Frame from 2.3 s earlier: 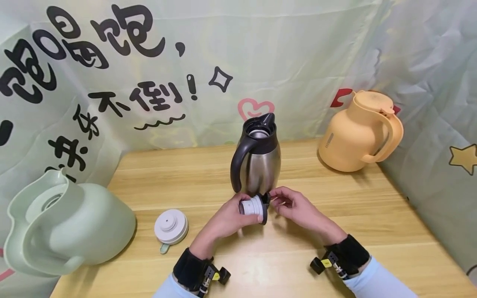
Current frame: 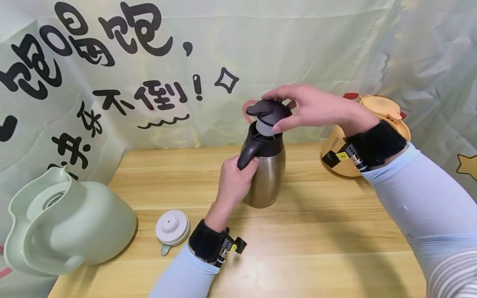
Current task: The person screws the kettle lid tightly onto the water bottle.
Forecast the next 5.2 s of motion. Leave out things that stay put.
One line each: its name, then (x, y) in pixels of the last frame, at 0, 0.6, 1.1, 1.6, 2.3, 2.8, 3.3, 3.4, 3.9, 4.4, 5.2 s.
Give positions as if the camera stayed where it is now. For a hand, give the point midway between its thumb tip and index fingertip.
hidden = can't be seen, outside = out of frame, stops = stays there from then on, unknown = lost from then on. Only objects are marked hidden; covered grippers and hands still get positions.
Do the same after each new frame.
black thermos lid with white stopper: (269, 113) (265, 121) (265, 123) (264, 124) (263, 125) (262, 124) stops
right hand: (272, 113) (264, 122) stops

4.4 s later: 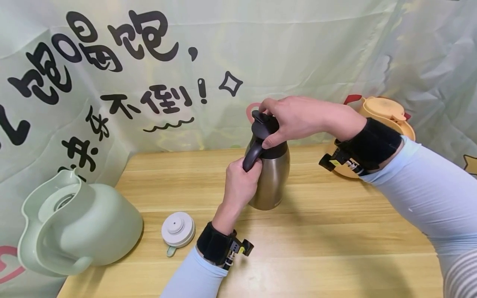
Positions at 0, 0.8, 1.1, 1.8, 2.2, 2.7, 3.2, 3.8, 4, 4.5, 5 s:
right hand: (267, 127) (269, 126) (269, 125) (272, 134) (274, 136) (272, 134) (271, 133) (282, 131) (282, 132) (283, 134) (278, 133)

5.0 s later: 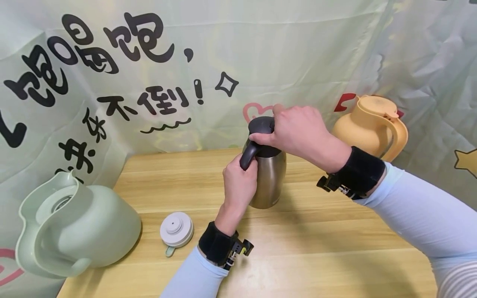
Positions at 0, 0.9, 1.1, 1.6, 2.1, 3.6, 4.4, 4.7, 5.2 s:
black thermos lid with white stopper: (263, 127) (265, 127) (266, 127) (267, 126) (265, 127) (256, 130) stops
stainless steel thermos with black handle: (265, 170) (265, 169) (265, 169) (267, 168) (265, 169) (257, 170) stops
left hand: (258, 163) (255, 166) (257, 166) (267, 165) (268, 167) (243, 165) (239, 165) (238, 164) (245, 162)
right hand: (273, 132) (283, 139) (284, 140) (280, 141) (280, 142) (264, 135) (253, 138) stops

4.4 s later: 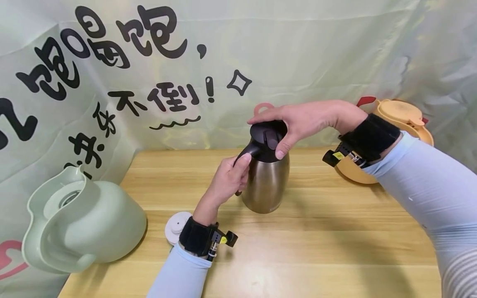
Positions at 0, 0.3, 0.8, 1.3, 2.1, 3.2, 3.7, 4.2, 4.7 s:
black thermos lid with white stopper: (265, 133) (265, 133) (267, 133) (269, 133) (270, 135) (271, 133) (281, 130) (286, 128) (288, 128)
stainless steel thermos with black handle: (265, 174) (265, 174) (267, 174) (271, 175) (272, 176) (273, 175) (278, 171) (281, 167) (283, 167)
left hand: (250, 167) (250, 167) (257, 164) (264, 167) (264, 169) (265, 167) (281, 171) (291, 188) (280, 210)
right hand: (266, 140) (266, 141) (264, 139) (265, 138) (265, 134) (267, 134) (281, 132) (305, 152) (283, 180)

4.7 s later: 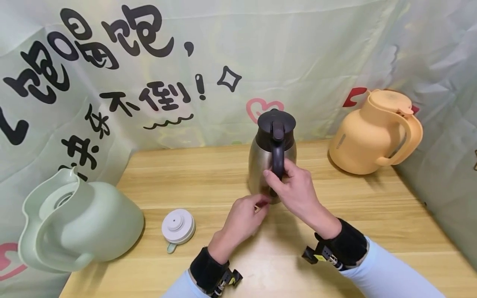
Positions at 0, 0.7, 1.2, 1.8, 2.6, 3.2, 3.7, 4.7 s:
black thermos lid with white stopper: (277, 123) (294, 117) (314, 102) (325, 94) (328, 93) stops
stainless steel thermos with black handle: (273, 161) (286, 158) (302, 143) (310, 135) stops
left hand: (273, 205) (270, 218) (267, 223) (266, 223) (266, 223) (266, 222) (259, 214) (195, 210)
right hand: (274, 175) (312, 156) (329, 137) (342, 127) (344, 126) (342, 127) (353, 125) (297, 170)

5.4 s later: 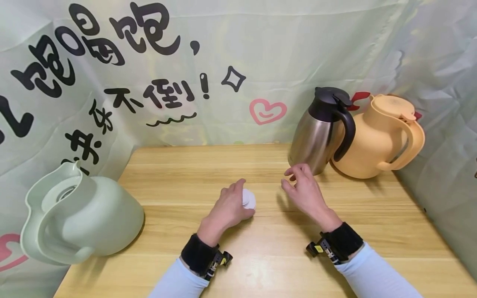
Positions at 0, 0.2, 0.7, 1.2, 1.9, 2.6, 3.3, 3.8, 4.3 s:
white stopper lid with green tab: (243, 201) (248, 203) (246, 204) (246, 204) (246, 204) (246, 204) (246, 204) (246, 203) (260, 202)
pale green thermos jug: (86, 214) (86, 214) (86, 214) (86, 214) (90, 215) (102, 205) (167, 182) (201, 174) (221, 172)
left hand: (252, 197) (258, 197) (243, 191) (172, 175) (61, 181) (65, 183) (144, 160) (187, 151) (210, 148)
right hand: (289, 179) (289, 180) (287, 179) (288, 181) (285, 182) (284, 183) (261, 201) (250, 208) (264, 204)

